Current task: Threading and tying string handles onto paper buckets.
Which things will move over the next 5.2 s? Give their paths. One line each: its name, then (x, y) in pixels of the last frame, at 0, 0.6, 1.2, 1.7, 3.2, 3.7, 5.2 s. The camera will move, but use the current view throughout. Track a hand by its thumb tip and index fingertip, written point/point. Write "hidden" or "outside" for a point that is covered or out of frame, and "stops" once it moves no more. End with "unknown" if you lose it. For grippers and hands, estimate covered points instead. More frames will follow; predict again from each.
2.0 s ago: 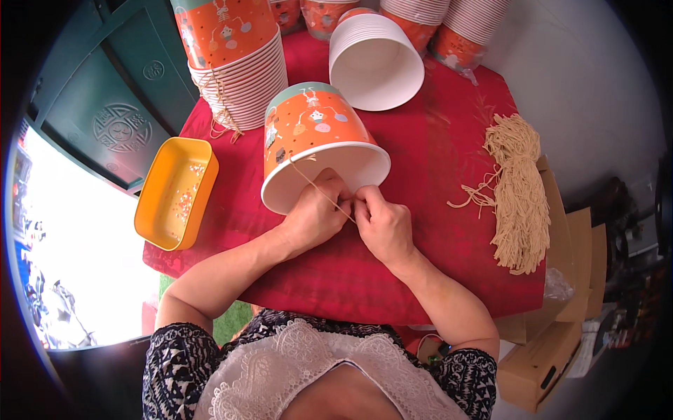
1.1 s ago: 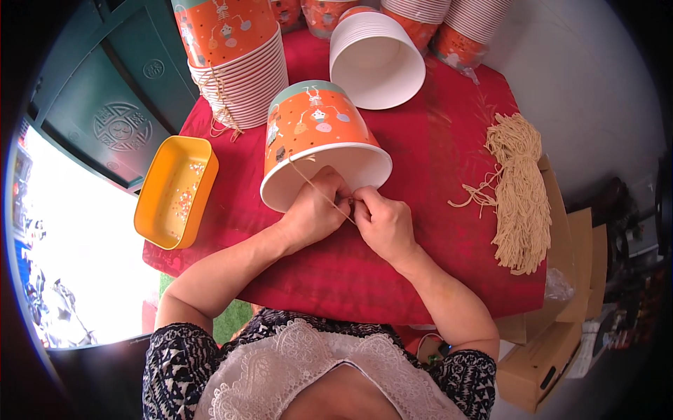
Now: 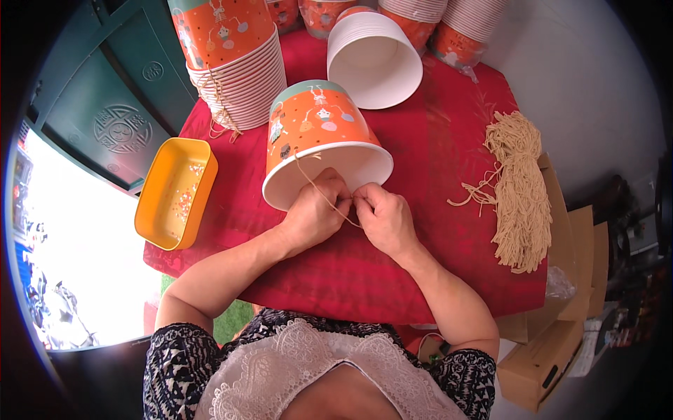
orange printed paper bucket: (324, 139) (319, 141) (300, 143) (318, 140) stops
tan string handle: (329, 202) (334, 208) (316, 205) (333, 205) (331, 205) (332, 205) (340, 208)
left hand: (345, 202)/(344, 201) (341, 204)/(339, 205) (345, 201)/(343, 202) (342, 200)/(341, 200) (336, 193)/(334, 194) stops
right hand: (358, 198)/(359, 197) outside unknown

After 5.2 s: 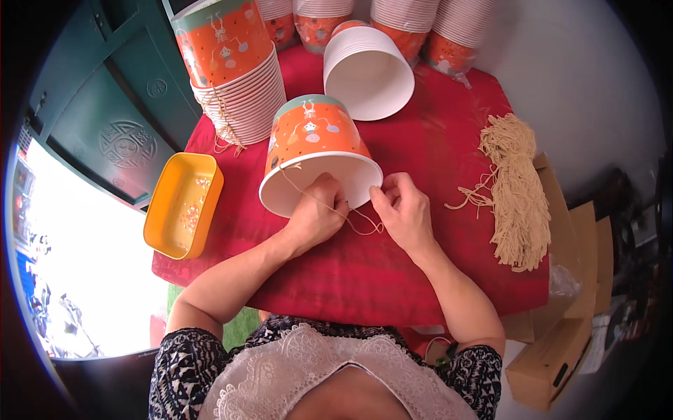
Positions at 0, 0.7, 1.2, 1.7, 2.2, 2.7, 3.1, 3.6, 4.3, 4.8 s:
orange printed paper bucket: (318, 150) (385, 119) (374, 79) (319, 42) (337, 52) (309, 30) (301, 31) (351, 49) (384, 77) (346, 47)
tan string handle: (343, 216) (380, 223) (367, 207) (340, 151) (363, 170) (343, 151) (326, 142) (353, 178) (388, 193) (364, 175)
left hand: (340, 201)/(337, 200) (350, 257)/(346, 260) (318, 59)/(349, 78) (300, 50)/(304, 44) (330, 63)/(320, 50) (352, 90)/(229, 41) (275, 45)/(280, 36) (300, 59)/(317, 45) (377, 105)/(330, 65) (297, 51)/(324, 50)
right hand: (374, 189)/(387, 192) (416, 165)/(405, 184) (427, 129)/(418, 140) (413, 101)/(405, 94) (362, 118)/(365, 129) (364, 116)/(366, 139) (421, 90)/(400, 101) (408, 93)/(407, 94) (408, 113)/(425, 94) (407, 105)/(410, 108)

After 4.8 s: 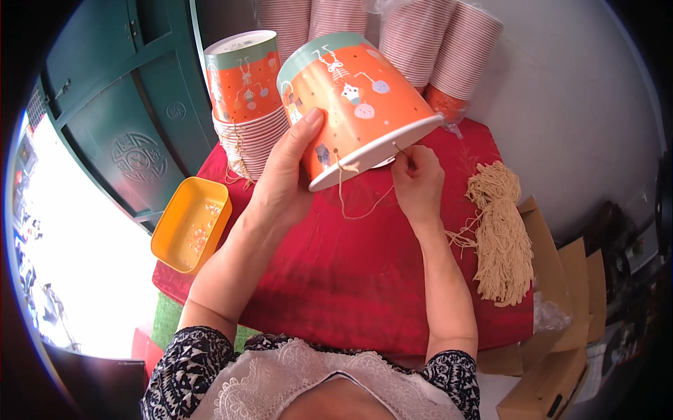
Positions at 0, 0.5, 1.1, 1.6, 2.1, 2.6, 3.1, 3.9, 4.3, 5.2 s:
orange printed paper bucket: (352, 107) (352, 108) (352, 113) (338, 121) (147, 85) (168, 58) (227, 30) (252, 61) (252, 65) (253, 70)
tan string handle: (360, 216) (359, 212) (356, 205) (347, 228) (186, 164) (192, 117) (211, 80) (227, 121) (227, 125) (229, 128)
left hand: (315, 109)/(335, 107) (314, 108)/(332, 107) (302, 102)/(326, 107) (308, 140)/(303, 110) (143, 108)/(112, 102) (154, 74)/(158, 67) (204, 48)/(198, 34) (240, 82)/(208, 51) (240, 87)/(211, 53) (243, 94)/(219, 57)
right hand: (400, 157)/(403, 159) (395, 155)/(401, 161) (403, 153)/(408, 159) (412, 149)/(409, 142) (443, 147)/(434, 141) (456, 153)/(445, 147) (449, 157)/(441, 153) (435, 160)/(429, 154) (438, 158)/(430, 152) (431, 159)/(425, 154)

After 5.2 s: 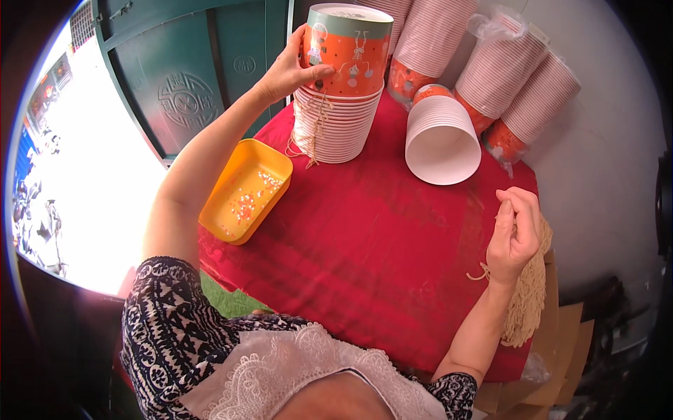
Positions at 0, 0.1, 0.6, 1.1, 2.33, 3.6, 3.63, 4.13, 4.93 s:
orange printed paper bucket: (443, 154) (443, 154) (443, 154) (443, 154) (434, 153) (429, 174) (430, 177) (425, 216) (420, 207)
left hand: (335, 73)/(313, 26) (335, 72)/(313, 26) (385, 12)/outside (400, 26)/(388, 16) (399, 158)/(386, 157) (396, 203)/(399, 176) (395, 206)/(399, 178) (394, 196)/(391, 191) (388, 196)/(367, 176)
right hand: (506, 201)/(502, 195) (506, 201)/(503, 196) (508, 202)/(504, 197) (503, 201)/(500, 199) (459, 172)/(468, 173) (452, 203)/(446, 201) (456, 204)/(448, 204) (466, 208)/(473, 189) (429, 252)/(429, 247)

